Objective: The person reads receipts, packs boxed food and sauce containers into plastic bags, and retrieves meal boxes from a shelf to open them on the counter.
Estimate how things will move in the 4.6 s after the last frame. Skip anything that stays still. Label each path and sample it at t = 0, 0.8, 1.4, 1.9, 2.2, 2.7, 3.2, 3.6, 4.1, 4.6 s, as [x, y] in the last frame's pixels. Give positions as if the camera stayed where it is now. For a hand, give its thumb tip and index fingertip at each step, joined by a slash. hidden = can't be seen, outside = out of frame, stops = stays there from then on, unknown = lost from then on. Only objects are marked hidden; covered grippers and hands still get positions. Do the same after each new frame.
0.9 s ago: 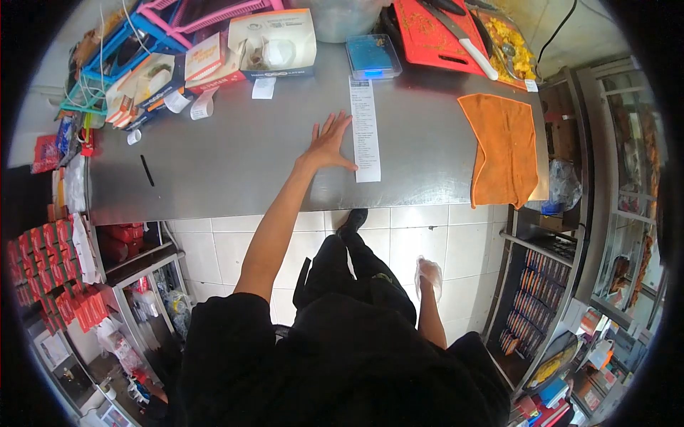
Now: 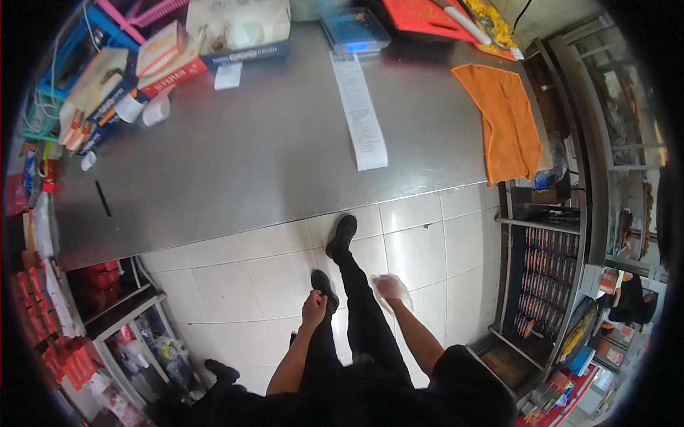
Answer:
red and white meal box: hidden [247, 133] [246, 133] [280, 245] [266, 296] [246, 106] [246, 106] [246, 106] [249, 111] [371, 252]
red and white meal box: hidden [288, 184] [290, 163] [268, 176] [332, 284] [475, 312] [519, 231] [518, 193] [566, 115] [444, 73]
long white paper receipt: [359, 111] [359, 111] [359, 111] [359, 111] [359, 111] [359, 111] [359, 111] [359, 88] [347, 69] [347, 69]
left hand: [326, 297]/[320, 292] [254, 176]/[255, 178] [276, 199]/[267, 201] [287, 274]/[268, 276] [264, 345]/[241, 346] [471, 366]/[462, 314] [541, 245]/[519, 196] [474, 127]/[417, 89] [288, 112]/[230, 85] [399, 289]/[391, 215]
right hand: [374, 278]/[380, 284] [290, 193]/[295, 188] [285, 182]/[290, 169] [269, 178]/[275, 161] [322, 288]/[329, 261] [507, 352]/[498, 323] [566, 269]/[571, 248] [549, 227]/[545, 213] [628, 128]/[621, 124] [440, 269]/[402, 253]

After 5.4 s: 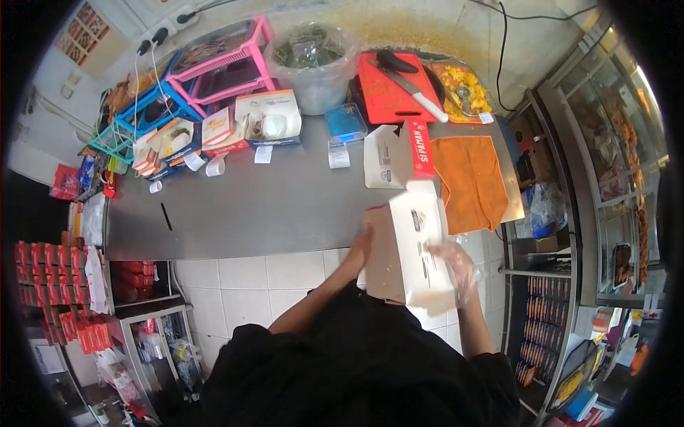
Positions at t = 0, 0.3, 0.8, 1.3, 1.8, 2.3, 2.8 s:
red and white meal box: [405, 251] [568, 204] [483, 221] [494, 204] [523, 127] [515, 179] [465, 151]
left hand: [372, 225]/[375, 230] [369, 207]/[371, 208] [367, 174]/[367, 174] [427, 200]/[429, 193] [377, 184]/[371, 169] [336, 158]/[328, 157] [351, 177]/[339, 175]
right hand: [444, 250]/[434, 249] [557, 236]/[564, 232] [487, 235]/[487, 226] [519, 163]/[521, 156] [554, 134]/[552, 125] [548, 183]/[545, 177] [484, 117]/[478, 96]

